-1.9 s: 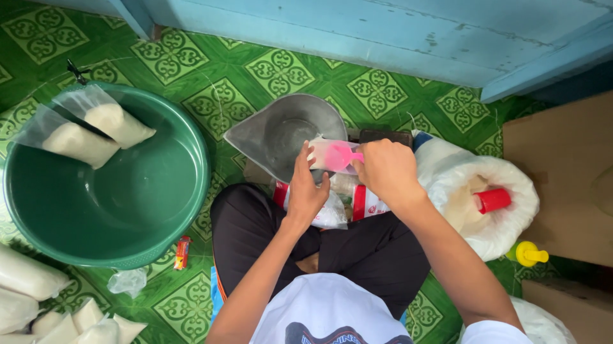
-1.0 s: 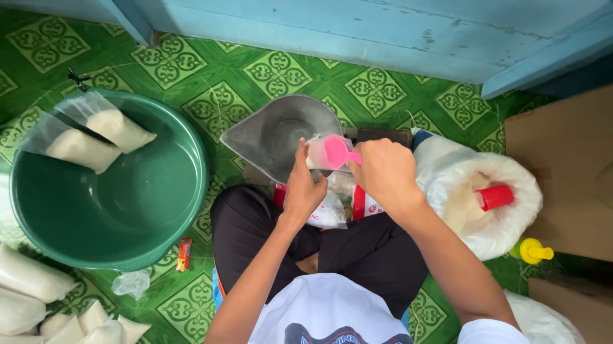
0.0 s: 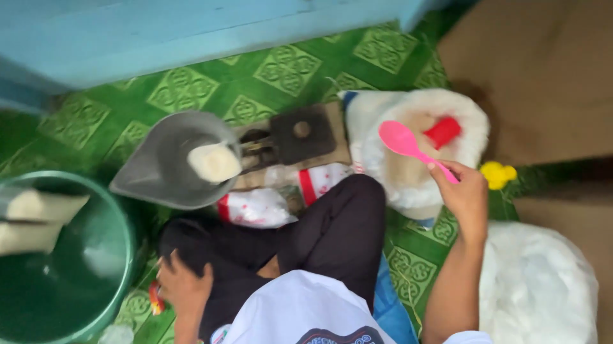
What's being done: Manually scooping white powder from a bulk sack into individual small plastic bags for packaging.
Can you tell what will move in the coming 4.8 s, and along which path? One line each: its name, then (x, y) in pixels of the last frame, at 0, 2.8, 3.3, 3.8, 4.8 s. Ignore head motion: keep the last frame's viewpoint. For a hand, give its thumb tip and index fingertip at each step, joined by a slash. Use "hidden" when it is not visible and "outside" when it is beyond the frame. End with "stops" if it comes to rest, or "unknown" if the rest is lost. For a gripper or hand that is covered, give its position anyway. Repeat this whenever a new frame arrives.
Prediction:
pink plastic spoon: (414, 150) (423, 176) (426, 176) (444, 158) (267, 159)
left hand: (208, 267)/(173, 252) (207, 266)/(163, 261) unknown
right hand: (430, 166)/(435, 163) (429, 192)/(430, 188) (432, 192)/(433, 188) (460, 176)/(464, 170) (294, 158)/(292, 146)

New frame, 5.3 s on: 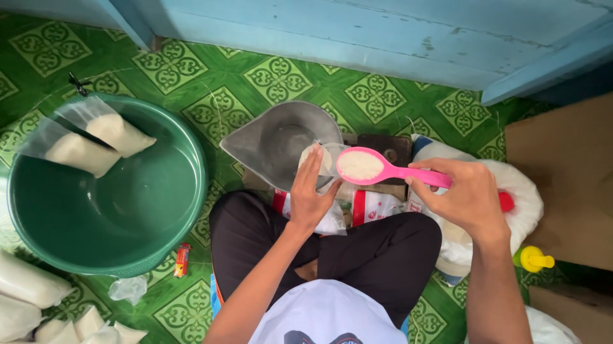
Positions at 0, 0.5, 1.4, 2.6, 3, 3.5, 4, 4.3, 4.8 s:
pink plastic spoon: (387, 171) (382, 167) (369, 165) (364, 164) (365, 163) (366, 164) (354, 162) (351, 161) (358, 164)
left hand: (342, 178)/(320, 152) (338, 179)/(322, 155) (336, 178)/(321, 155) (335, 185)/(304, 146) (285, 162)/(288, 139) (276, 162)/(281, 140) (258, 167)/(266, 142) (260, 166)/(268, 143) (265, 164)/(273, 142)
right hand: (415, 179)/(413, 168) (408, 175)/(406, 163) (393, 171)/(392, 160) (384, 169)/(385, 163) (386, 168)/(387, 164) (384, 167)/(388, 163) (370, 164)/(373, 159) (365, 163)/(368, 160) (376, 167)/(377, 167)

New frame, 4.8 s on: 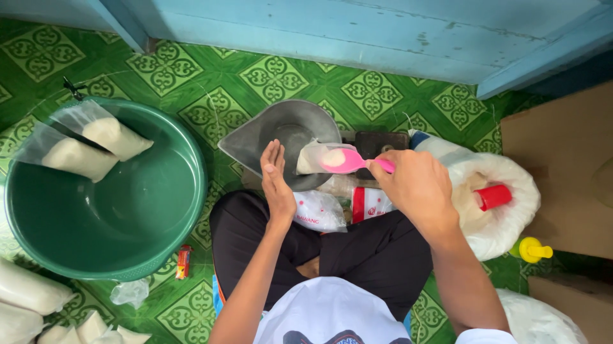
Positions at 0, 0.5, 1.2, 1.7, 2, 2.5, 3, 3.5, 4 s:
pink plastic spoon: (358, 161) (352, 163) (336, 160) (347, 166) (400, 170) (511, 233) (457, 219) (467, 219) (458, 223)
left hand: (266, 164)/(273, 142) (269, 163)/(279, 143) (279, 164)/(291, 147) (285, 170)/(295, 149) (277, 192)/(279, 166) (259, 239)/(236, 227) (262, 243)/(240, 228) (263, 242)/(248, 228) (298, 204)/(289, 188)
right hand: (376, 164)/(377, 164) (364, 171)/(369, 162) (347, 168)/(357, 159) (371, 174)/(369, 163) (435, 183)/(434, 170) (524, 252)/(520, 248) (467, 238)/(462, 228) (475, 237)/(493, 229) (459, 212)/(492, 197)

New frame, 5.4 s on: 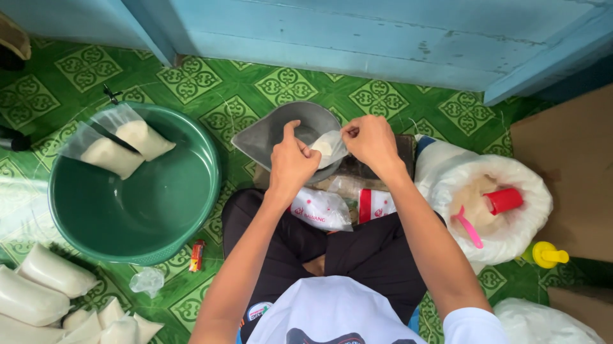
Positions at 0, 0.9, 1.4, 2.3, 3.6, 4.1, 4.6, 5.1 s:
pink plastic spoon: (465, 223) (465, 223) (465, 223) (465, 223) (465, 223) (465, 223) (468, 216) (474, 204)
left hand: (309, 155)/(298, 127) (320, 158)/(308, 132) (321, 157)/(310, 133) (320, 159)/(309, 134) (319, 159)/(311, 133) (280, 226)/(270, 216) (271, 251)/(244, 231) (274, 251)/(247, 232)
right hand: (345, 136)/(344, 134) (342, 149)/(339, 147) (331, 150)/(333, 129) (335, 149)/(349, 134) (352, 153)/(348, 143) (486, 216)/(487, 209) (468, 231)/(466, 229) (467, 221)/(469, 217)

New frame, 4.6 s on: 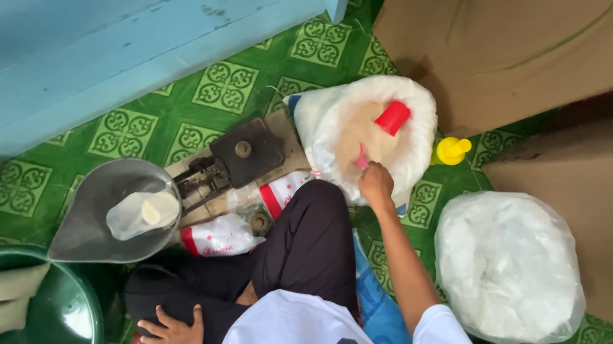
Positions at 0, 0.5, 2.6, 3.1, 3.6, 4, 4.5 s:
pink plastic spoon: (362, 158) (365, 140) (376, 167) (380, 161) (297, 173) (179, 206) (143, 220)
right hand: (369, 173)/(369, 170) (366, 160)/(369, 154) (388, 192)/(383, 183) (408, 185)/(402, 173) (334, 185)/(327, 169) (209, 209)/(193, 195) (158, 222)/(154, 206)

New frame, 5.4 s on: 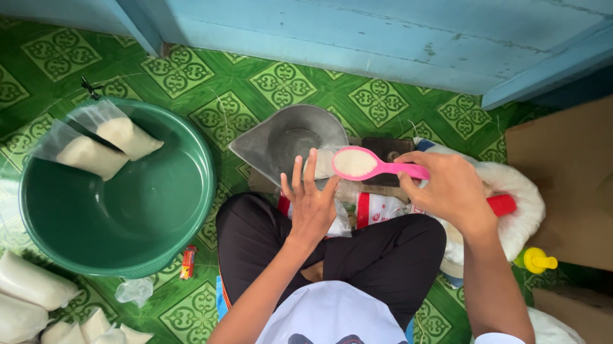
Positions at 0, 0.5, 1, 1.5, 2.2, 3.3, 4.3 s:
pink plastic spoon: (378, 167) (370, 165) (364, 163) (365, 164) (366, 164) (355, 162) (442, 184)
small clear plastic bag partly filled with powder: (325, 161) (325, 161) (323, 162) (322, 162) (321, 162) (322, 163) (341, 164)
left hand: (336, 185)/(336, 182) (332, 181)/(322, 193) (310, 169)/(311, 177) (305, 168)/(305, 168) (304, 170)/(303, 162) (310, 174)/(308, 161) (304, 200)/(296, 187)
right hand: (401, 174)/(399, 162) (392, 174)/(390, 161) (383, 170)/(384, 161) (383, 171)/(384, 163) (387, 173)/(389, 166) (371, 170)/(371, 162) (468, 205)/(465, 189)

